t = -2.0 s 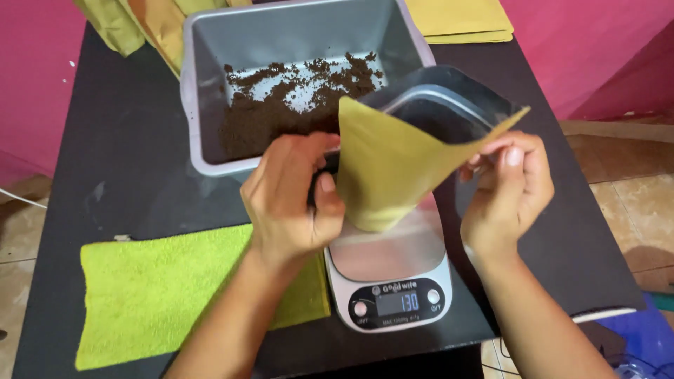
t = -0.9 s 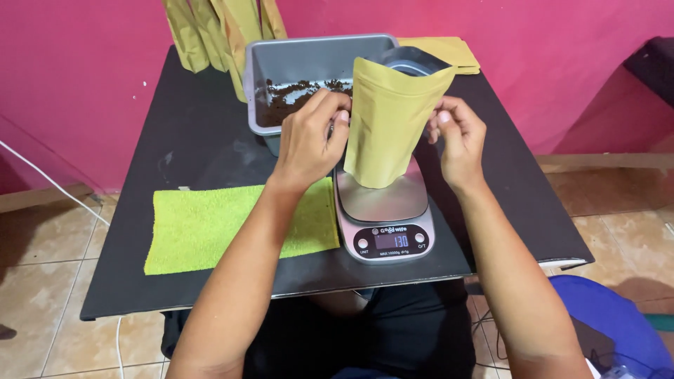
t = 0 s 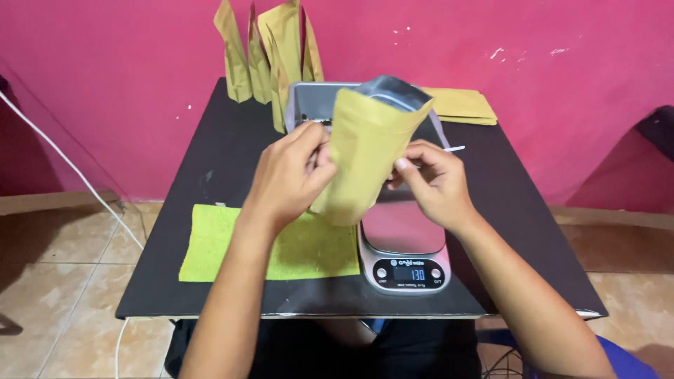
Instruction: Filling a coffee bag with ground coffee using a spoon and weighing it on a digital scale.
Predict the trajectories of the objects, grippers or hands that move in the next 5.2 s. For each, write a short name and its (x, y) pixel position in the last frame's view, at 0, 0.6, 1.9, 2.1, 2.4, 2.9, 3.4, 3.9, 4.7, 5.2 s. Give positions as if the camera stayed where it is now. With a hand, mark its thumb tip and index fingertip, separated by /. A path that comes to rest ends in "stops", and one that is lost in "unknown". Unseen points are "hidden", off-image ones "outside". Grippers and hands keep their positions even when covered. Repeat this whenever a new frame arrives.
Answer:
open yellow kraft coffee pouch: (369, 151) (324, 195) (332, 196) (331, 196) (332, 196) (329, 171) (330, 194) (328, 197) (326, 196) (326, 185)
left hand: (331, 156)/(320, 157) (280, 183)/(286, 169) (285, 212)/(283, 181) (288, 220)/(291, 193) (290, 223)/(298, 214) (290, 208)/(291, 206) (286, 219)/(293, 204) (289, 222)/(299, 217) (285, 224)/(292, 206) (286, 212)/(293, 210)
right hand: (398, 160)/(391, 164) (384, 174)/(377, 159) (358, 211)/(362, 202) (359, 218)/(363, 203) (353, 229)/(358, 217) (354, 202)/(357, 204) (353, 225)/(354, 207) (354, 223)/(352, 222) (356, 218)/(355, 200) (353, 204)/(354, 206)

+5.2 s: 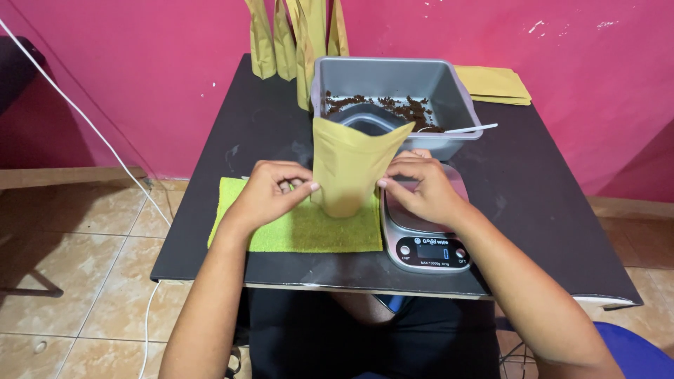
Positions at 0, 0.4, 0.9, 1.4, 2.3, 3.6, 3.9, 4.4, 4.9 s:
open yellow kraft coffee pouch: (353, 161) (353, 152) (339, 169) (339, 170) (346, 155) (345, 154) (346, 171) (342, 170) (343, 166)
left hand: (312, 187)/(319, 185) (313, 179)/(314, 179) (306, 186)/(308, 176) (309, 199)/(303, 197) (309, 194)/(306, 189) (311, 185)/(309, 187) (308, 192)/(309, 177) (310, 198)/(310, 182) (312, 193)/(309, 193)
right hand: (379, 181)/(380, 183) (382, 176)/(382, 179) (387, 174)/(386, 155) (372, 194)/(369, 184) (378, 180)/(379, 180) (378, 178)/(377, 180) (375, 184)/(375, 174) (373, 196)/(375, 174) (373, 186)/(374, 188)

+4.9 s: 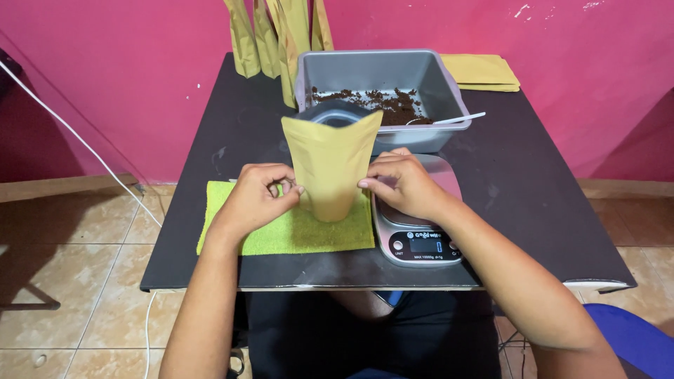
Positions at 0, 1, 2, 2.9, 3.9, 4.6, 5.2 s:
left hand: (300, 192)/(297, 192) (305, 203)/(298, 196) (298, 198)/(298, 187) (299, 196)/(299, 194) (300, 207)/(305, 200) (303, 203)/(304, 193) (300, 202)/(304, 200)
right hand: (362, 182)/(363, 183) (360, 194)/(365, 186) (363, 188)/(363, 170) (364, 178)/(367, 179) (360, 198)/(367, 190) stops

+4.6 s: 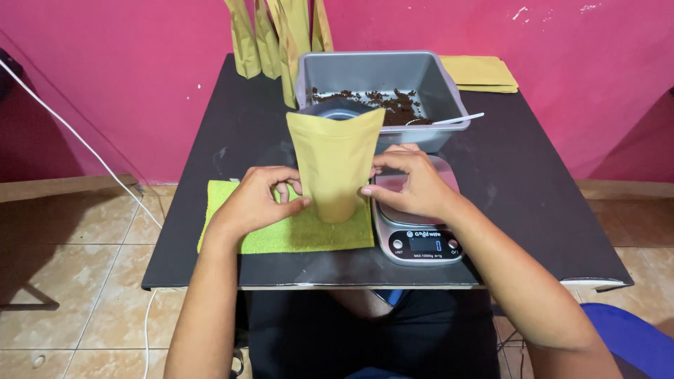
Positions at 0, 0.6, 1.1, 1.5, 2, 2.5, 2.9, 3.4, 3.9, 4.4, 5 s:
left hand: (304, 201)/(305, 191) (300, 200)/(305, 199) (301, 200)/(302, 193) (301, 203)/(303, 196) (301, 196)/(304, 194) (296, 210)/(297, 206) (301, 198)/(301, 199) (301, 207)/(298, 202) (302, 196)/(301, 196) (300, 203)/(302, 195) (300, 192)/(303, 189)
right hand: (361, 190)/(368, 177) (361, 194)/(369, 189) (362, 188)/(369, 181) (360, 196)/(371, 187) (366, 180)/(370, 181) (363, 190)/(365, 187) (368, 179)/(369, 180) (364, 196)/(365, 183) (366, 183)/(367, 184) (363, 194)/(370, 184) (368, 176)/(371, 178)

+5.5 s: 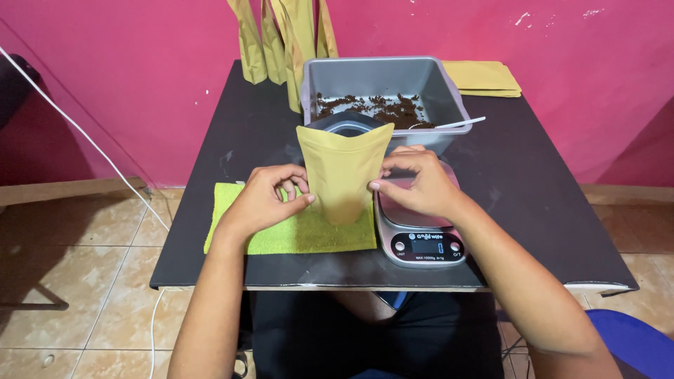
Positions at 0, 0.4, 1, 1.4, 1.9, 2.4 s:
left hand: (308, 200)/(310, 183) (308, 203)/(311, 197) (311, 201)/(310, 181) (307, 197)/(306, 194) (317, 215)/(319, 199) (317, 215)/(329, 195)
right hand: (372, 184)/(377, 178) (368, 191)/(372, 187) (369, 185)/(370, 171) (369, 182)/(368, 182) (372, 195)/(375, 187) (370, 192)/(374, 191)

